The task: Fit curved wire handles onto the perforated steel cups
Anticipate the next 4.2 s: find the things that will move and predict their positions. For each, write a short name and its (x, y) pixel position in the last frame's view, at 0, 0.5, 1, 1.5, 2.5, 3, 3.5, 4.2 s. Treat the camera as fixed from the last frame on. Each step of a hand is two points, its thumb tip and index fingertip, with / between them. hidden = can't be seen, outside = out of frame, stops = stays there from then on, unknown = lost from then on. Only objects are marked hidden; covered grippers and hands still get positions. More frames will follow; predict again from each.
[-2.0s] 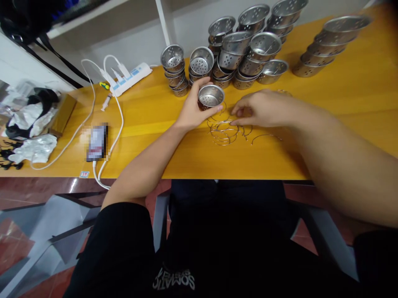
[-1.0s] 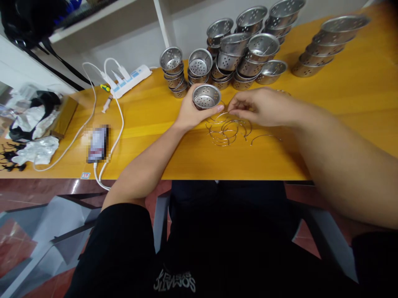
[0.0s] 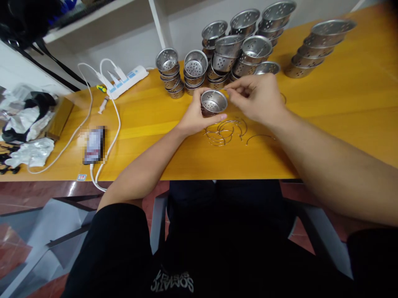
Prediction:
perforated steel cup: (213, 103) (214, 103) (211, 101) (214, 104) (212, 102) (211, 103) (211, 102) (247, 114)
curved wire handle: (226, 93) (217, 100) (215, 101) (215, 107) (213, 102) (212, 102) (210, 103) hidden
left hand: (223, 112)/(212, 88) (228, 115)/(215, 89) (220, 107)/(215, 90) (220, 114)/(217, 90) (216, 110)/(210, 90) (217, 111)/(211, 89) (217, 110)/(213, 84) (216, 108)/(216, 86)
right hand: (218, 93)/(218, 94) (214, 100)/(212, 95) (210, 102)/(215, 103) (212, 112)/(224, 106) (223, 99)/(217, 93) (220, 102)/(211, 93) (217, 116)/(207, 108) (221, 96)/(230, 96)

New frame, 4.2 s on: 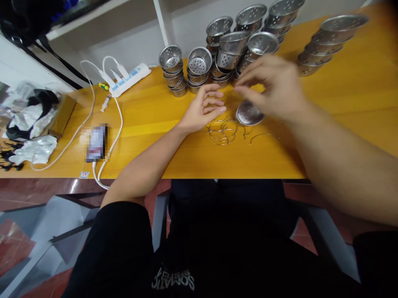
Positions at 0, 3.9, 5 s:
left hand: (218, 106)/(218, 84) (212, 108)/(216, 96) (212, 108)/(216, 98)

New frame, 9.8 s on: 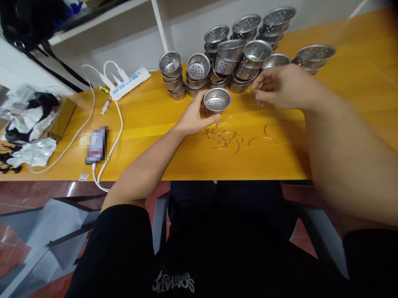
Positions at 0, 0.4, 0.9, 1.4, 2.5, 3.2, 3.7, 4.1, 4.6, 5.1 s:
perforated steel cup: (216, 101) (215, 101) (212, 102) (215, 104) (211, 103) (215, 102) (214, 102) (212, 100) (217, 96) (239, 82)
curved wire handle: (254, 94) (249, 95) (241, 93) (225, 97) (217, 103) (218, 105) (216, 105) (213, 101) (218, 96) hidden
left hand: (219, 116)/(214, 93) (217, 114)/(213, 88) (218, 115)/(212, 83) (227, 116)/(218, 86) (222, 113)/(216, 94) (221, 113)/(219, 90) (221, 113)/(217, 92) (221, 108)/(214, 87) (219, 108)/(215, 84) (215, 109)/(215, 89)
right hand: (249, 93)/(247, 94) (236, 84)/(237, 83) (227, 89)/(233, 89) (213, 95)/(224, 97) (217, 103)/(220, 102) (215, 108)/(226, 104) (216, 112)/(221, 103) (221, 104)/(218, 102) (221, 107)/(222, 101) unknown

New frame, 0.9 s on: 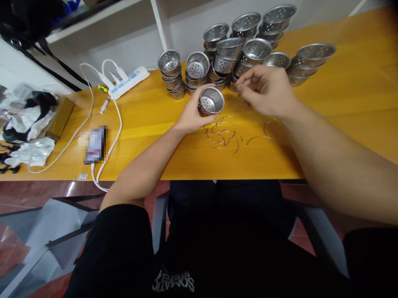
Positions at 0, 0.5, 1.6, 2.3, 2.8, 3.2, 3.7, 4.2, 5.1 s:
perforated steel cup: (211, 101) (214, 104) (211, 102) (214, 101) (213, 101) (211, 100) (216, 95) (239, 81) (279, 56)
curved wire handle: (240, 93) (224, 96) (216, 103) (217, 105) (216, 105) (212, 101) (217, 96) hidden hidden
left hand: (217, 115)/(211, 83) (226, 116)/(218, 86) (221, 113)/(216, 93) (221, 113)/(218, 89) (221, 113)/(216, 91) (220, 108)/(213, 86) (219, 108)/(214, 83) (214, 108)/(214, 88) (208, 107)/(212, 94)
right hand: (226, 89)/(232, 88) (212, 94)/(224, 96) (216, 102)/(219, 102) (214, 108)/(225, 103) (215, 111)/(220, 103) (220, 103)/(217, 101) (220, 107)/(222, 101) unknown

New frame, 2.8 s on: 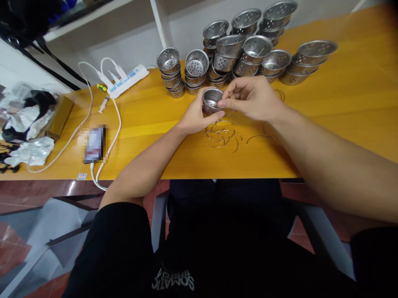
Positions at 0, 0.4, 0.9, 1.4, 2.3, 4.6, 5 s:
perforated steel cup: (213, 100) (211, 98) (216, 94) (238, 79) (279, 53) stops
curved wire handle: (215, 103) (212, 99) (216, 94) hidden hidden hidden hidden
left hand: (220, 112)/(215, 90) (220, 106)/(213, 85) (218, 107)/(213, 82) (213, 107)/(214, 87) (207, 105)/(212, 93) (212, 115)/(212, 109) (211, 115)/(212, 109)
right hand: (215, 110)/(219, 102) (220, 102)/(217, 100) (220, 105)/(221, 99) unknown

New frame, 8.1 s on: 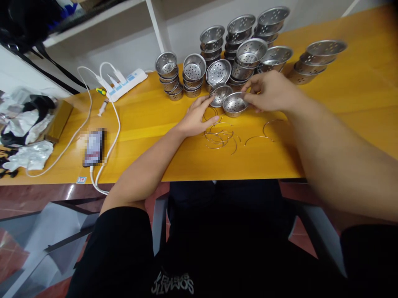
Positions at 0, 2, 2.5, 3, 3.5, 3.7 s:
perforated steel cup: (325, 50) hidden (326, 46) (286, 34) (209, 94) (205, 94)
perforated steel cup: (235, 103) (224, 89) stops
left hand: (218, 119)/(215, 97) (215, 117)/(215, 105) (215, 118)/(215, 106) (213, 106)/(210, 81) (215, 105)/(207, 78) (212, 105)/(203, 76)

